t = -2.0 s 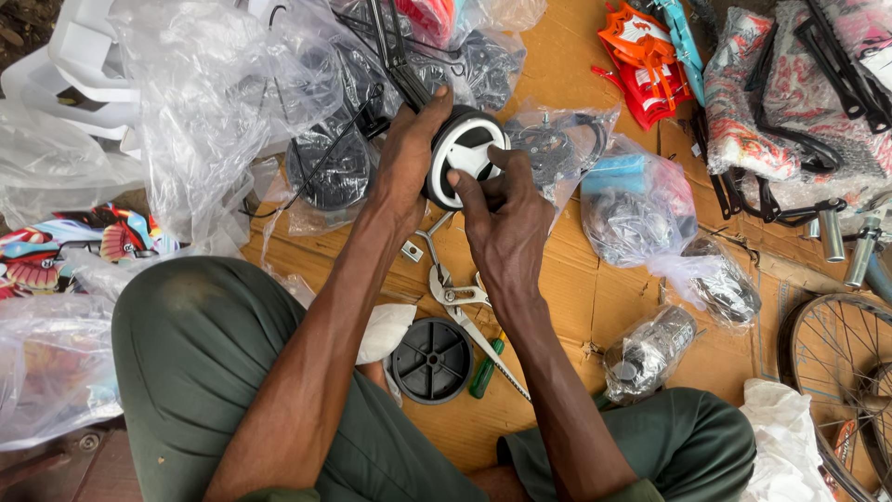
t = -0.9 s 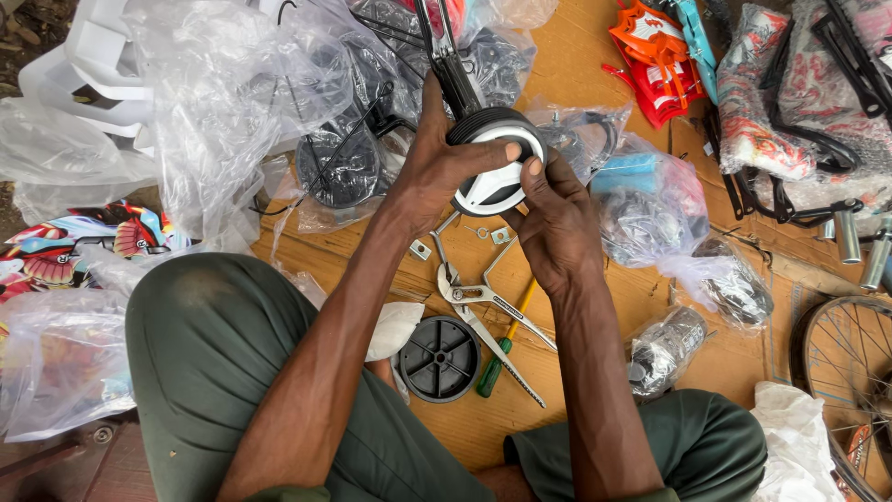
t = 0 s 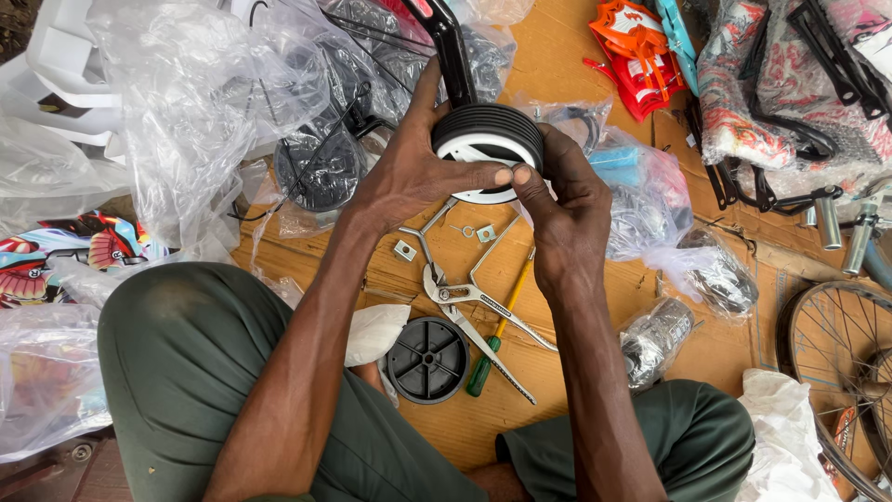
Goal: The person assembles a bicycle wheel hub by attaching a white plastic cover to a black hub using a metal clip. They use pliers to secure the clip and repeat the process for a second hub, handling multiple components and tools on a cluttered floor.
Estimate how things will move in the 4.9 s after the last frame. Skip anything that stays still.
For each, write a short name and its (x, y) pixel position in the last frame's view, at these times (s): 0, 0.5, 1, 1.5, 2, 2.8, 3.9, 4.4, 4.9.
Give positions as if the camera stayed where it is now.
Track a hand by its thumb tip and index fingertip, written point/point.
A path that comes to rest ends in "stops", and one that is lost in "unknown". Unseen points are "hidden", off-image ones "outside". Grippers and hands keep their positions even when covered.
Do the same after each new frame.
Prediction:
training wheel with white cover and bracket: (488, 152) (478, 146) (507, 128) (493, 154) (481, 163) (499, 168) (607, 213) (830, 236) (799, 298)
left hand: (507, 182)/(452, 40) (498, 146)/(480, 121) (501, 152)/(483, 82) (503, 174)/(500, 114) (505, 166)/(496, 140) (507, 217)/(494, 127) (548, 211)/(570, 127) (497, 105)/(493, 95) (502, 109)/(498, 112)
right hand: (512, 171)/(526, 129) (492, 159)/(510, 117) (533, 151)/(516, 131) (508, 156)/(515, 118) (497, 159)/(507, 141) (498, 172)/(503, 132) (639, 196)/(624, 190) (869, 246)/(857, 248) (728, 207)/(736, 220)

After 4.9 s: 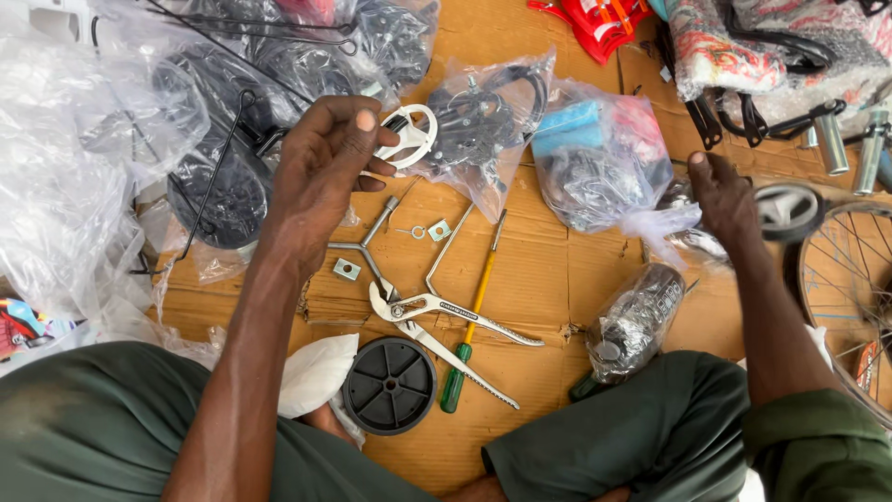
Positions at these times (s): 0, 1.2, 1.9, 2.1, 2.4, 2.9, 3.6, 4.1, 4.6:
white three-spoke wheel cover: (406, 135) (406, 135) (406, 135) (406, 135) (406, 135) (406, 135) (406, 135) (400, 192) (392, 264)
black metal wheel bracket: (246, 205) (246, 205) (246, 205) (246, 205) (246, 205) (246, 205) (246, 205) (157, 200) (190, 259)
plastic bag with blue and pink parts: (601, 162) (552, 184) (531, 226) stops
square metal washer: (439, 230) (439, 230) (428, 237) hidden hidden hidden (706, 326) stops
left hand: (374, 116)/(383, 116) (271, 105)/(291, 124) (263, 111)/(278, 126) (279, 120)/(292, 131) (340, 145)/(338, 135) (321, 152)/(324, 140) (219, 131)/(215, 125) (288, 133)/(321, 186) (320, 144)/(313, 149)
right hand: (698, 164)/(711, 175) (609, 183)/(599, 201) (424, 250)/(412, 226) (392, 247)/(387, 231) (336, 294)/(315, 269) (729, 230)/(747, 216) (644, 218)/(641, 187) (364, 173)/(346, 160) (396, 231)/(381, 217)

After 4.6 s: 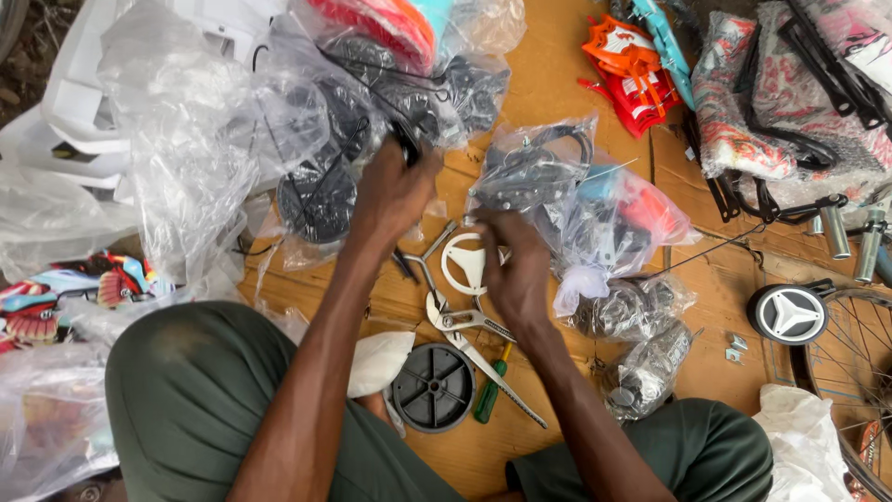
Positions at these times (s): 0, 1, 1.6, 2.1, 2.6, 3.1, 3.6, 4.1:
black plastic wheel: (432, 386) (536, 254) (528, 188) (513, 191) (467, 105) (449, 97) (464, 134) (483, 177)
white three-spoke wheel cover: (472, 262) (483, 260) (483, 260) (483, 260) (483, 260) (546, 255) (535, 270) (535, 270)
black metal wheel bracket: (400, 209) (427, 219) (414, 278) (414, 283) (442, 246) (433, 234) (394, 260) (390, 276)
small ring washer: (476, 251) (476, 251) (476, 251) (476, 251) (476, 251) (476, 251) (476, 250) (497, 179)
left hand: (430, 154)/(419, 158) (466, 144)/(449, 148) (506, 186)/(481, 160) (510, 185)/(506, 159) (463, 146)/(479, 120) (450, 157)/(455, 126) (469, 171)/(474, 156) (485, 192)/(479, 172)
right hand: (480, 234)/(471, 220) (558, 261)/(556, 236) (535, 208)/(549, 172) (484, 242)/(533, 171) (490, 255)/(517, 201) (525, 283)/(536, 234) (482, 241)/(482, 237) (501, 190)/(504, 175)

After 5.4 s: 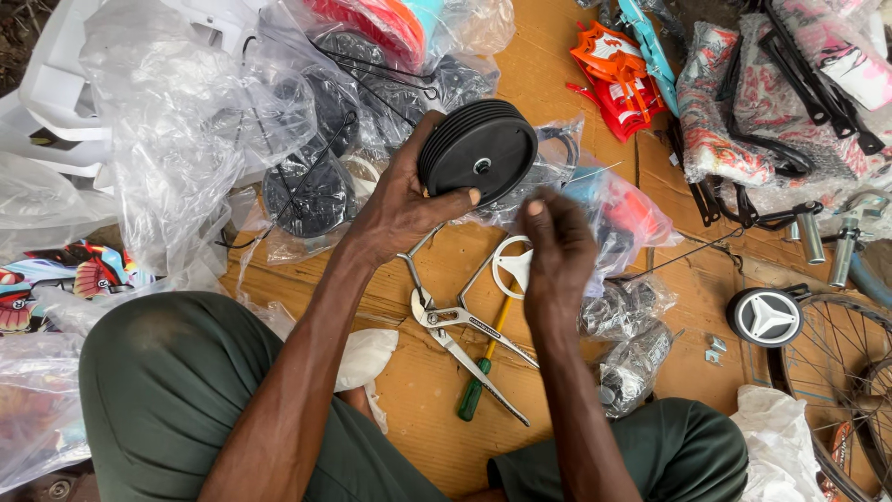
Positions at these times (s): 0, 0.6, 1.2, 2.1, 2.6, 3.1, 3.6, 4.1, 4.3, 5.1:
black plastic wheel: (478, 155) (478, 162) (473, 179) (467, 175) (469, 170) (468, 163) (460, 159) (461, 167) (460, 170) (443, 149)
small ring washer: (482, 166) (484, 173) (478, 188) hidden hidden hidden hidden hidden hidden (446, 157)
metal cotter pin: hidden (492, 168) (486, 182) (477, 180) (478, 178) (475, 171) (470, 165) (467, 173) (467, 175) (452, 146)
left hand: (478, 197)/(457, 116) (486, 199)/(471, 140) (481, 206)/(471, 158) (473, 198)/(456, 146) (473, 195)/(460, 151) (468, 190)/(438, 131) (451, 179)/(450, 155) (451, 186)/(451, 149) (452, 187)/(452, 163) (433, 168)/(437, 142)
right hand: (531, 211)/(533, 200) (508, 169)/(513, 158) (501, 176)/(503, 169) (492, 166)/(493, 165) (495, 170)/(496, 166) (491, 164)/(493, 154) (481, 156)/(486, 152) (480, 158)/(477, 161) (480, 162)/(475, 167) (486, 187)/(494, 145)

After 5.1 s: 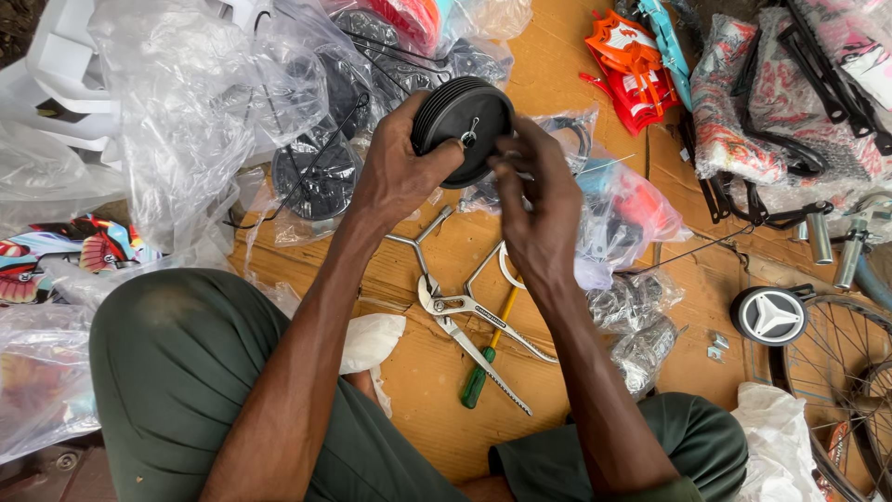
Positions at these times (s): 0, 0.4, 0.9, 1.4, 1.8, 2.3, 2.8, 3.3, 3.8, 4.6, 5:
black plastic wheel: (463, 131) (461, 131) (463, 139) (463, 143) (472, 149) (471, 150) (475, 146) (469, 138) (473, 143) (475, 132) (471, 136)
silver slip-joint pliers: (454, 314) (455, 313) (544, 242) (510, 211) (505, 206) (510, 208) (511, 208) (535, 176) (524, 173) (526, 164) (533, 160)
metal cotter pin: (472, 128) (471, 127) (471, 133) (473, 137) (477, 143) (481, 150) (483, 147) (477, 136) (474, 150) (476, 140) (478, 136)
left hand: (453, 151)/(456, 124) (454, 142)/(453, 104) (461, 146)/(459, 114) (466, 148)/(469, 123) (472, 158)/(483, 129) (462, 166)/(474, 135) (469, 171)/(476, 132) (461, 130)/(462, 120) (472, 136)/(459, 112) (470, 126)/(461, 109) (470, 123)/(455, 103)
right hand: (506, 172)/(517, 129) (473, 375)/(479, 302) (519, 281)/(509, 266) (536, 239)/(494, 222) (533, 253)/(493, 226) (547, 268)/(502, 231) (534, 251)/(505, 219) (518, 209)/(526, 200) (523, 187)/(541, 183) (524, 180)/(541, 182) (529, 175)/(546, 162)

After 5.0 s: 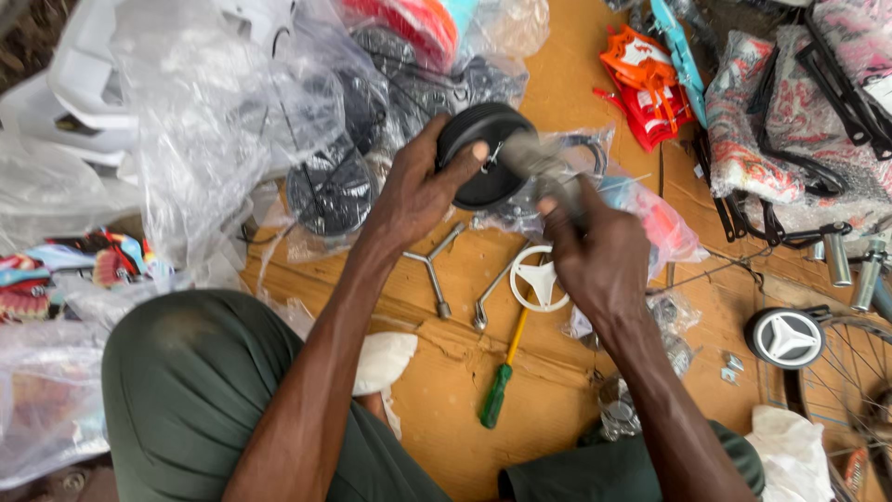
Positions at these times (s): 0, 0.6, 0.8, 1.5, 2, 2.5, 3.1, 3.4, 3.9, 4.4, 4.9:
black plastic wheel: (486, 155) (484, 146) (485, 149) (508, 169) (514, 178) (515, 180) stops
silver slip-joint pliers: (553, 185) (554, 251) (548, 256) (543, 237) (545, 241) (545, 243) (539, 245) (541, 244) (544, 245) (542, 248) (548, 244)
metal cotter pin: (493, 155) (492, 142) (492, 145) (517, 180) hidden hidden (525, 190) (523, 192) hidden hidden hidden
left hand: (487, 143)/(471, 122) (474, 163)/(469, 117) (477, 172)/(470, 116) (513, 209)/(497, 158) (526, 219)/(510, 171) (524, 214)/(504, 172) (515, 213)/(505, 170) (520, 216)/(508, 160) (519, 220)/(509, 157) (525, 225)/(512, 168) (523, 225)/(513, 169)
right hand: (545, 196)/(561, 182) (557, 249)/(520, 217) (548, 262)/(506, 240) (576, 302)/(524, 248) (580, 305)/(521, 253) (577, 300)/(522, 256) (558, 291)/(516, 239) (552, 284)/(517, 245) (559, 257)/(518, 243) (530, 255)/(509, 245) (550, 253)/(517, 239)

